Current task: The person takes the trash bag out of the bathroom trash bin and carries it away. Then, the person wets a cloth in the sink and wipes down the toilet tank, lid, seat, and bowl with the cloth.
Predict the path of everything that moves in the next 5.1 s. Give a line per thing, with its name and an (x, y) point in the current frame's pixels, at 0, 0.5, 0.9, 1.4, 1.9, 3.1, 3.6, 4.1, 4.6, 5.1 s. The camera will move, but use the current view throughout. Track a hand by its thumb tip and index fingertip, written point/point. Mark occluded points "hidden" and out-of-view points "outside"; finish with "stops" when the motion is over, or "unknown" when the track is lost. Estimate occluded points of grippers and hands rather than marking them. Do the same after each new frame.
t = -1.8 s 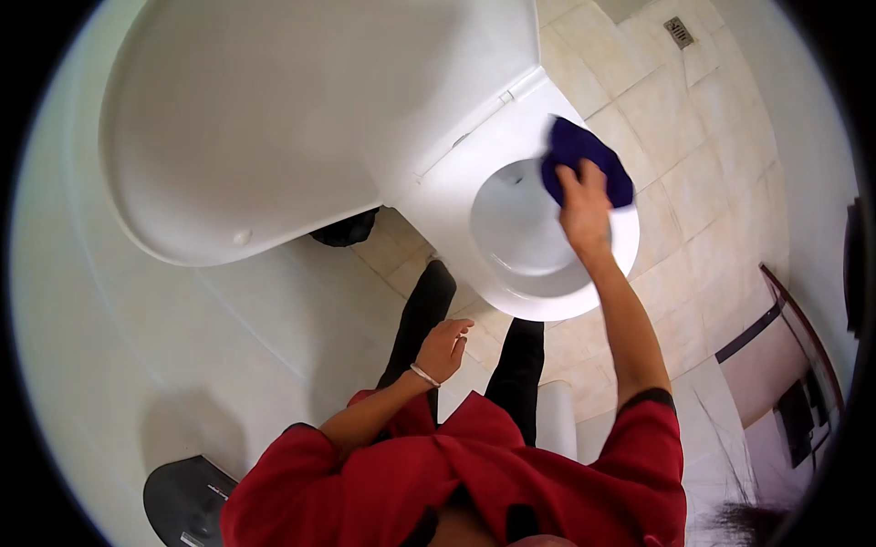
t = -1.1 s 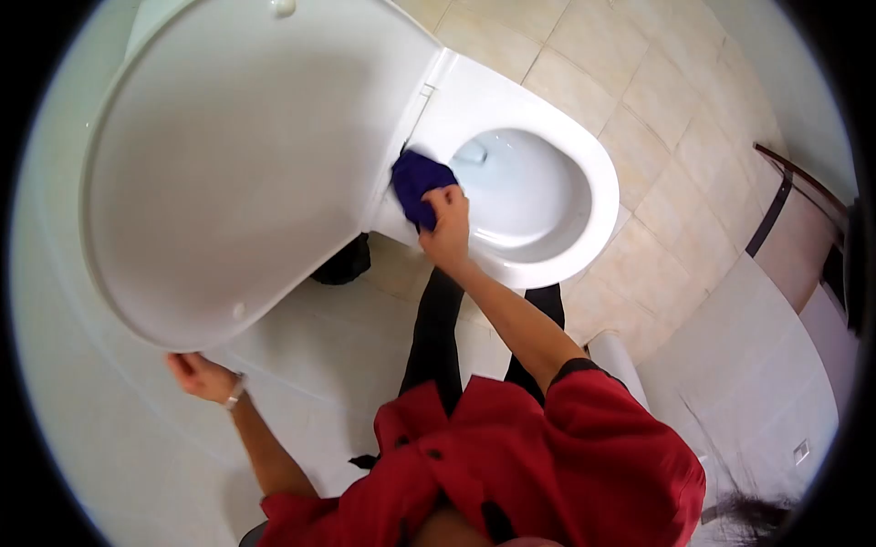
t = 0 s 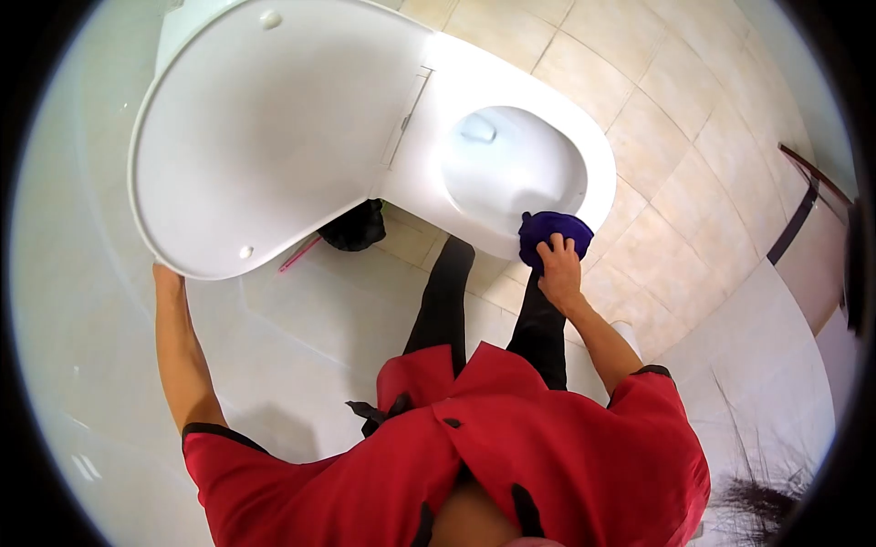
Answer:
purple cloth: (554, 235) (589, 179) (506, 226) (604, 178) (604, 230) (585, 146) (601, 151) (619, 157) (596, 253) (520, 194)
left hand: (176, 199)/(175, 180) (175, 190)/(174, 170) (178, 196)/(176, 178) (171, 191)/(169, 172) (153, 178)/(153, 161) (476, 307)/(478, 302) (470, 306)/(472, 304) (463, 312)/(467, 310) (468, 304)/(468, 297) (465, 297)/(462, 292)
right hand: (548, 268)/(541, 251) (569, 216)/(565, 206) (506, 223)/(504, 206) (605, 216)/(602, 194) (613, 233)/(611, 225) (586, 148)/(583, 142) (537, 225)/(532, 217) (629, 165)/(620, 152) (602, 277)/(592, 252) (518, 195)/(514, 182)

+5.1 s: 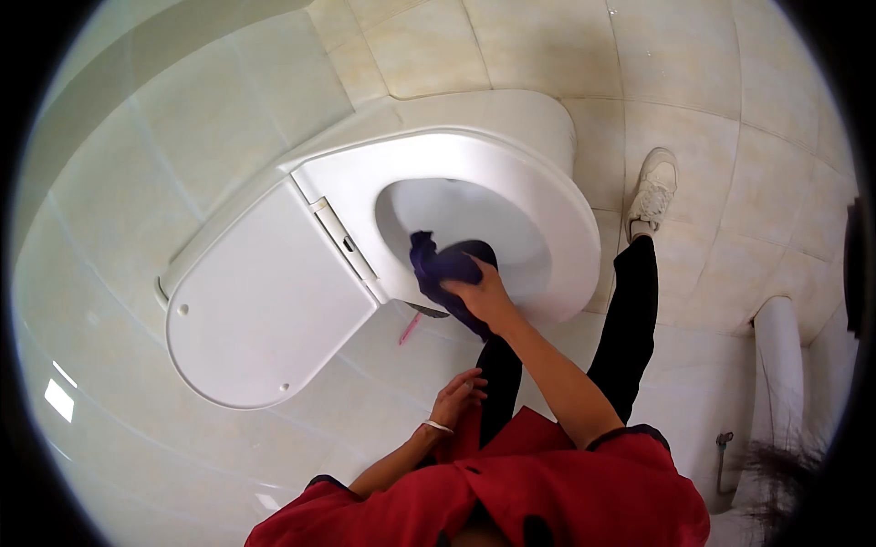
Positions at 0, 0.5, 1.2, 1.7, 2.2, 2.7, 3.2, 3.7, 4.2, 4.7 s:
purple cloth: (453, 276) (406, 222) (495, 262) (474, 296) (386, 441) outside outside hidden (738, 535) (738, 540)
left hand: (467, 382)/(478, 370) (443, 385)/(455, 376) (453, 395)/(463, 383) (438, 402)/(448, 390) (242, 401)/(235, 395) (226, 372)/(208, 365) (231, 339)/(216, 324) (319, 392)/(305, 373) (358, 402)/(358, 383) (439, 397)/(447, 376)
right hand: (446, 282)/(442, 265) (384, 226)/(388, 215) (484, 270)/(486, 250) (478, 276)/(465, 282) (374, 458)/(353, 406) unknown

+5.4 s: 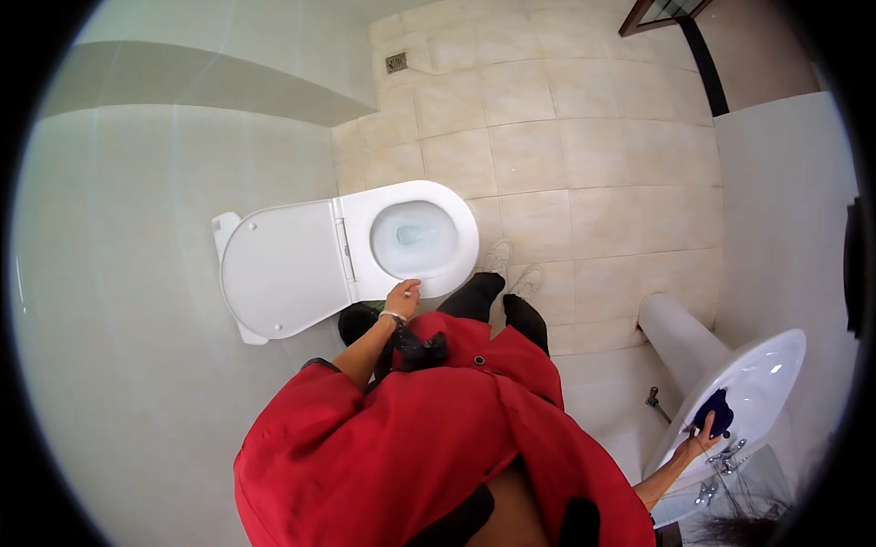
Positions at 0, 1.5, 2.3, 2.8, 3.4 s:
purple cloth: (713, 413) (524, 237) (416, 186) (437, 314) (567, 263)
left hand: (415, 292)/(418, 282) (503, 210)/(495, 195) (470, 347)/(473, 341) (478, 356)/(482, 350) (486, 323)/(494, 320)
right hand: (714, 411)/(719, 415) (526, 236)/(512, 202) (436, 201)/(418, 199) (446, 337)/(433, 329) (588, 269)/(584, 251)

